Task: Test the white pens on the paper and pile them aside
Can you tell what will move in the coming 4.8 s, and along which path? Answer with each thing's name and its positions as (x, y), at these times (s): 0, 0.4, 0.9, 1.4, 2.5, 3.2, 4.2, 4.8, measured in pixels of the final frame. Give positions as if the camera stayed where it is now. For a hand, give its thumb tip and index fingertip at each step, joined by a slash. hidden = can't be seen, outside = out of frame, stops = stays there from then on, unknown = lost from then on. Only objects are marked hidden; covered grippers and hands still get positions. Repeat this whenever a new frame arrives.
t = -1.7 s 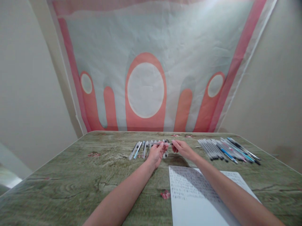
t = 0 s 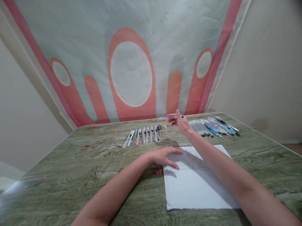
sheet of paper with handwriting: (199, 172) (199, 169) (200, 163) (196, 161) stops
white pen with dark end: (173, 117) (179, 124) (191, 155) (191, 157) (191, 156) (192, 149) (190, 155) (191, 153)
left hand: (175, 161)/(176, 148) (177, 172)/(184, 156) (175, 160)/(181, 151) stops
right hand: (175, 113)/(168, 118) (181, 121)/(175, 124) (181, 157)/(184, 161) (180, 159)/(183, 162) (180, 159)/(183, 162) (182, 153)/(184, 157) (180, 159)/(183, 161) (181, 157)/(184, 160)

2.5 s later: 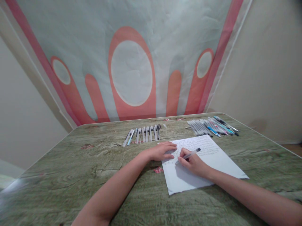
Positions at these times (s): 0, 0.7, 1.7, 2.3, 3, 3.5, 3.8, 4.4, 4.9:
white pen with dark end: (190, 155) (192, 148) (189, 154) (191, 152) (166, 128) (166, 130) (166, 129) (174, 139) (175, 138)
right hand: (179, 158)/(182, 161) (181, 152)/(183, 156) (179, 158)/(182, 160) (180, 156)/(183, 159) (165, 127)/(162, 125) (165, 128)/(163, 126) (165, 128)/(163, 126) (166, 134)/(167, 132) (169, 134)/(168, 130)

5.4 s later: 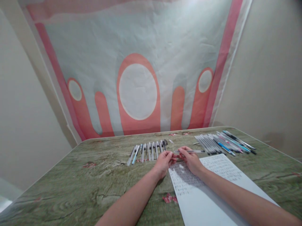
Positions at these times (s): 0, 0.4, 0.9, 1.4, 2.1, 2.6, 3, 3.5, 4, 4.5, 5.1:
sheet of paper with handwriting: (212, 189) (212, 189) (212, 189) (212, 189) (212, 189) (212, 189) (212, 189) (228, 189) (232, 193) stops
white pen with dark end: (189, 152) (189, 152) (189, 152) (189, 153) (189, 153) (192, 150) (174, 142) (181, 154) (186, 158) (183, 162) (181, 165)
translucent pen cap: (171, 141) (171, 141) (171, 141) (171, 141) (171, 141) (171, 141) (172, 144) (172, 148) (166, 150) (169, 151) (170, 153)
left hand: (174, 152)/(173, 155) (174, 153)/(173, 155) (175, 153)/(173, 155) (174, 153)/(173, 155) (173, 153)/(172, 155) (173, 152)/(174, 155) (171, 151)/(174, 155) (173, 152)/(170, 148) (165, 146)/(165, 148) (167, 148)/(167, 149) (169, 149)/(167, 151)
right hand: (181, 149)/(180, 152) (181, 149)/(181, 153) (181, 150)/(182, 154) (181, 150)/(181, 155) (180, 150)/(180, 155) (182, 146)/(178, 148) (170, 142)/(171, 138) (173, 150)/(175, 144) (176, 153)/(171, 149) (173, 157)/(173, 157) (173, 157)/(171, 159)

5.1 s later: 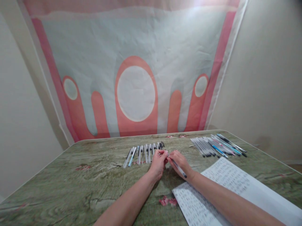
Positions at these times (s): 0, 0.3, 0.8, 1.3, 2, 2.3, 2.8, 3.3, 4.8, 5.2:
sheet of paper with handwriting: (226, 194) (226, 194) (215, 197) (205, 194) (201, 197) stops
white pen with dark end: (178, 167) (181, 156) (195, 148) hidden hidden hidden hidden hidden hidden hidden
translucent pen cap: (168, 155) (170, 145) (189, 141) hidden hidden hidden hidden hidden hidden hidden
thin pen refill: hidden hidden hidden hidden hidden hidden hidden (165, 152) (169, 145) (174, 131)
left hand: (167, 151)/(165, 153) (171, 153)/(169, 149) (193, 199)/(186, 168) (183, 190)/(186, 177) (170, 158)/(170, 163) (164, 152)/(164, 157) (162, 150)/(163, 155) (159, 148)/(161, 152) (161, 149)/(160, 148) (166, 153)/(165, 151)
right hand: (170, 159)/(169, 161) (174, 151)/(172, 151) (197, 147)/(190, 145) (173, 149)/(169, 147) (166, 155)/(162, 154) (164, 154)/(165, 153) (167, 155)/(166, 152) (168, 151)/(167, 149) (171, 148)/(172, 151) (172, 136)/(170, 135)

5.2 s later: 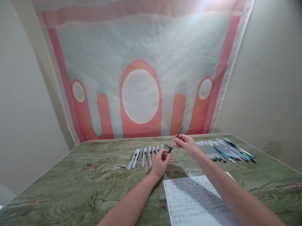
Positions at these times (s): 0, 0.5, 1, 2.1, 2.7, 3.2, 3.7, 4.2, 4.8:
sheet of paper with handwriting: (207, 203) (207, 203) (207, 203) (207, 203) (215, 199) (211, 205) stops
left hand: (170, 155)/(169, 153) (171, 156)/(170, 154) (171, 157)/(171, 155) (164, 151)/(164, 150) (164, 152)/(165, 150) (169, 155)/(169, 154) stops
right hand: (177, 138)/(175, 138) (178, 138)/(176, 139) (177, 139)/(177, 140) (171, 148)/(171, 149) (169, 149)/(169, 150) (175, 138)/(172, 138) (170, 143)/(168, 143) stops

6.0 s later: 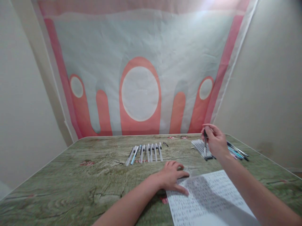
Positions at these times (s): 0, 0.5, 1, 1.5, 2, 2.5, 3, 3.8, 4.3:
sheet of paper with handwriting: (208, 199) (210, 191) (207, 187) stops
white pen with black grip: (205, 144) (211, 165) (207, 179) (207, 180) (207, 179) (207, 179) (203, 165) (179, 150) (185, 163)
left hand: (189, 199)/(193, 177) (184, 176)/(186, 169) (182, 173)/(183, 167) (182, 173)/(183, 167) (182, 173)/(183, 167) (182, 173)/(183, 167) (182, 173)/(183, 169) (172, 156)/(171, 151) (165, 148)/(164, 146)
right hand: (207, 128)/(204, 126) (195, 162)/(190, 159) (194, 183)/(198, 187) (195, 182)/(198, 186) (195, 181)/(198, 185) (195, 182)/(198, 185) (191, 162)/(189, 166) (172, 147)/(172, 142) (177, 156)/(173, 150)

